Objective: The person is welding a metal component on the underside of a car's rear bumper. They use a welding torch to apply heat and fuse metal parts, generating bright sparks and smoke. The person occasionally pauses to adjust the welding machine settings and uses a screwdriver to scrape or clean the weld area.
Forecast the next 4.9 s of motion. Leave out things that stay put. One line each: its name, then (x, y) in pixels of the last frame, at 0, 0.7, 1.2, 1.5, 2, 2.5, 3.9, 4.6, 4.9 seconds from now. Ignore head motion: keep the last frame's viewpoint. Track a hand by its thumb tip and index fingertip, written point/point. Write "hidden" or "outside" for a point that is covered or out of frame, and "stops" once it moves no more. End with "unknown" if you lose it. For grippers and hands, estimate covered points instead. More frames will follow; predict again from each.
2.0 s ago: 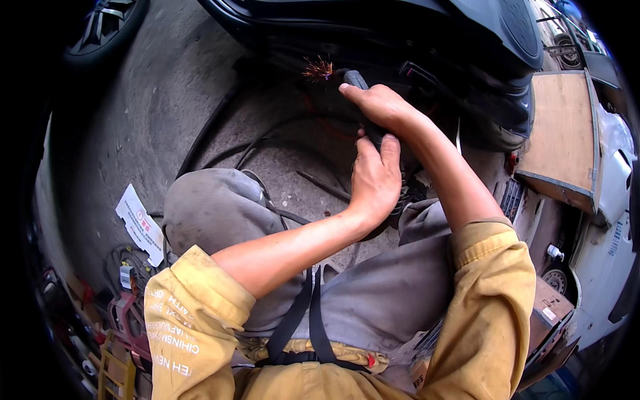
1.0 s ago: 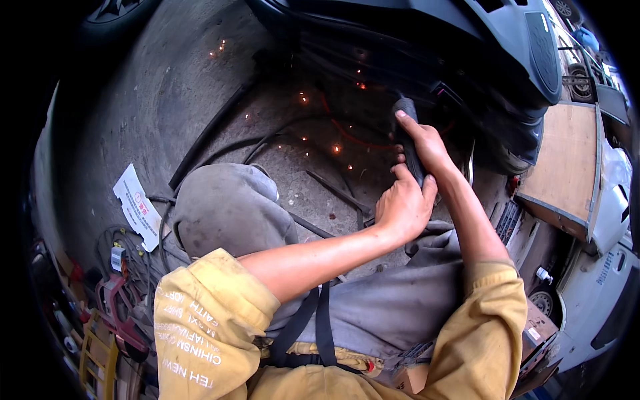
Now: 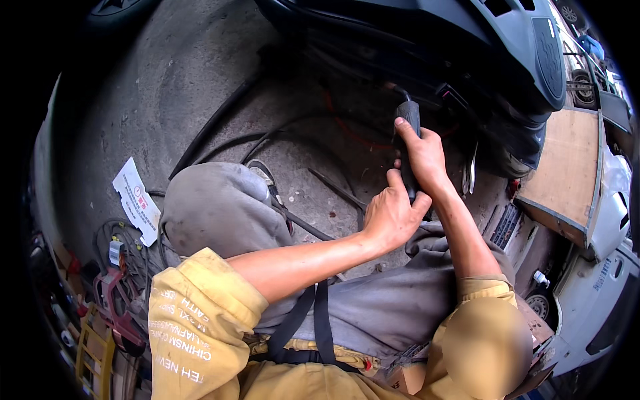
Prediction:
dark grey welding torch with bent nozzle: (408, 130) (378, 146) (400, 162) (402, 134) (390, 125) (390, 125) (401, 132) (391, 128) (390, 128)
left hand: (424, 191)/(393, 171) (376, 195)/(354, 172) (383, 211)/(368, 198) (413, 191)/(398, 184) (409, 177)/(399, 174) (407, 178)/(396, 175) (412, 187)/(401, 186) (403, 183)/(395, 185) (403, 180)/(394, 183)
right hand: (399, 118)/(400, 142) (381, 128)/(367, 137) (399, 151)/(387, 155) (389, 132)/(390, 143) (382, 128)/(385, 145) (381, 129)/(383, 144) (406, 115)/(391, 141) (391, 113)/(380, 141) (388, 112)/(380, 141)

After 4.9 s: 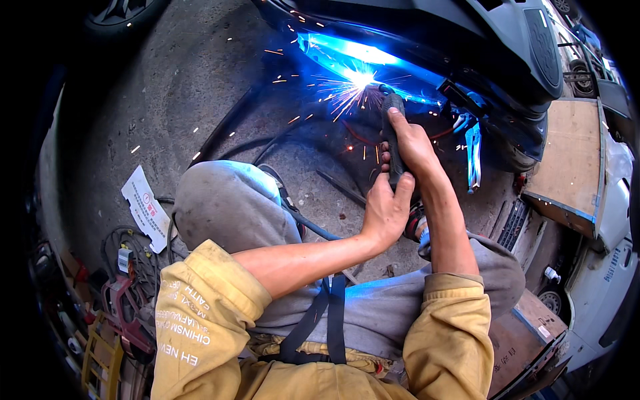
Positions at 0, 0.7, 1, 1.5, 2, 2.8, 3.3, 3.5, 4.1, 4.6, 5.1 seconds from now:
dark grey welding torch with bent nozzle: (394, 124) (399, 126) (397, 126) (395, 126) (394, 126) (395, 127) (404, 137) (408, 157) (432, 200) (393, 139) (410, 55)
left hand: (409, 174)/(401, 179) (411, 177)/(404, 179) (412, 176)/(403, 180) (409, 175)/(402, 179) (409, 176)/(400, 179) (411, 173)/(403, 184) (416, 186)/(400, 185) (416, 210)/(395, 203) (385, 273)/(373, 252) (229, 377)/(224, 370) (145, 316)/(141, 313)
right hand: (391, 109)/(385, 138) (398, 109)/(390, 139) (396, 109)/(388, 137) (395, 108)/(386, 139) (393, 109)/(385, 139) (396, 110)/(388, 139) (408, 121)/(395, 145) (412, 143)/(398, 163) (432, 197)/(412, 197) (385, 131)/(364, 129) (408, 32)/(398, 44)

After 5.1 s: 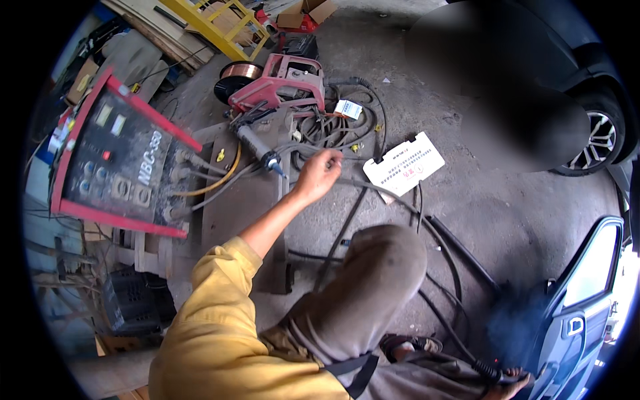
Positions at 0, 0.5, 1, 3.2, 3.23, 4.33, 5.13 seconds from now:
dark grey welding torch with bent nozzle: (515, 378) hidden hidden (497, 393) (495, 395) (470, 393) (468, 389)
left hand: (338, 164)/(340, 156) (300, 98)/(298, 85) (294, 90)/(296, 76) (322, 83)/(330, 67) (324, 84)/(333, 67) (431, 396)/(431, 383) outside/(428, 390)
right hand: (528, 375)/(519, 370) (547, 296)/(538, 297) (544, 285)/(535, 288) (503, 390)/(497, 385) (501, 391)/(496, 385) (478, 389)/(468, 388) (472, 386)/(466, 386)

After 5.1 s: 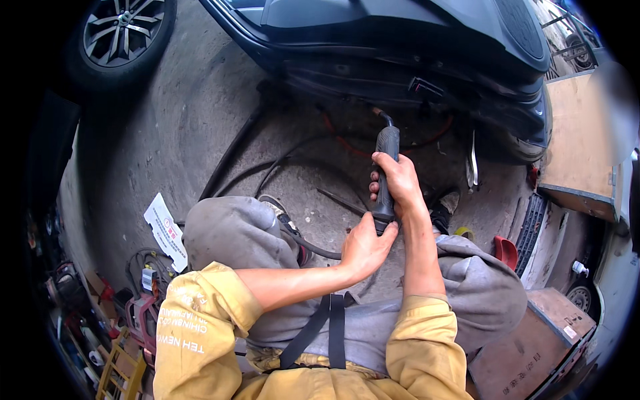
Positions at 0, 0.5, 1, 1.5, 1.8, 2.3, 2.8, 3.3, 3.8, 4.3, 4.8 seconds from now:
dark grey welding torch with bent nozzle: (386, 156) (390, 143) (396, 144) (387, 135) (403, 139) (393, 136) stops
left hand: (392, 224)/(376, 224) (411, 205)/(394, 213) (412, 208)/(398, 214) (415, 196)/(402, 207) (421, 203)/(407, 209) (416, 196)/(405, 207) (411, 192)/(402, 206) stops
right hand: (376, 154)/(378, 162) (376, 140)/(381, 153) (385, 129)/(388, 152) (374, 120)/(380, 142) (390, 124)/(396, 145) (381, 121)/(387, 142) (375, 121)/(383, 140) stops

